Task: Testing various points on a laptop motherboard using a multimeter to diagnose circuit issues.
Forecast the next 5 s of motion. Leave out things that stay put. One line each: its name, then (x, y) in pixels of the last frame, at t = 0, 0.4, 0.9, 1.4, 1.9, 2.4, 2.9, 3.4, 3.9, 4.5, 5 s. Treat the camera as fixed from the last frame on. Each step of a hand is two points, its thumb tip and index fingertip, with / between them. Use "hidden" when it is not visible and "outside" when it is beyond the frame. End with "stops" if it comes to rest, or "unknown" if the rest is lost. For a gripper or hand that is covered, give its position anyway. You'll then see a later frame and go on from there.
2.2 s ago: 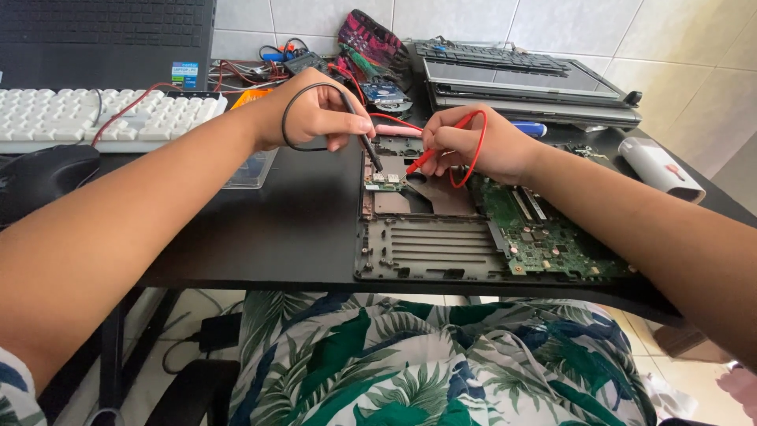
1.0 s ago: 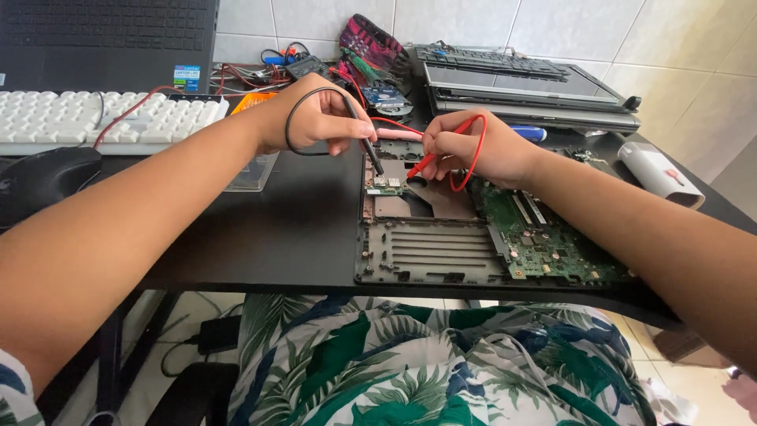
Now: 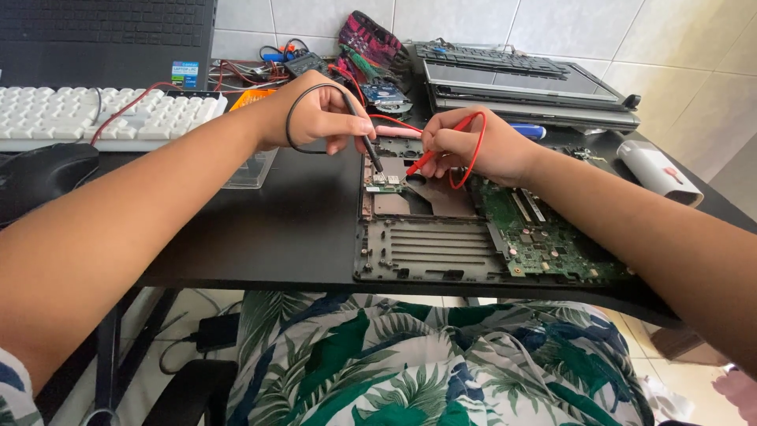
left hand: (372, 128)/(370, 141) (371, 127)/(372, 140) (369, 127)/(369, 140) (371, 126)/(368, 136) (373, 124)/(380, 131) (371, 123)/(380, 129) (377, 125)/(377, 134) stops

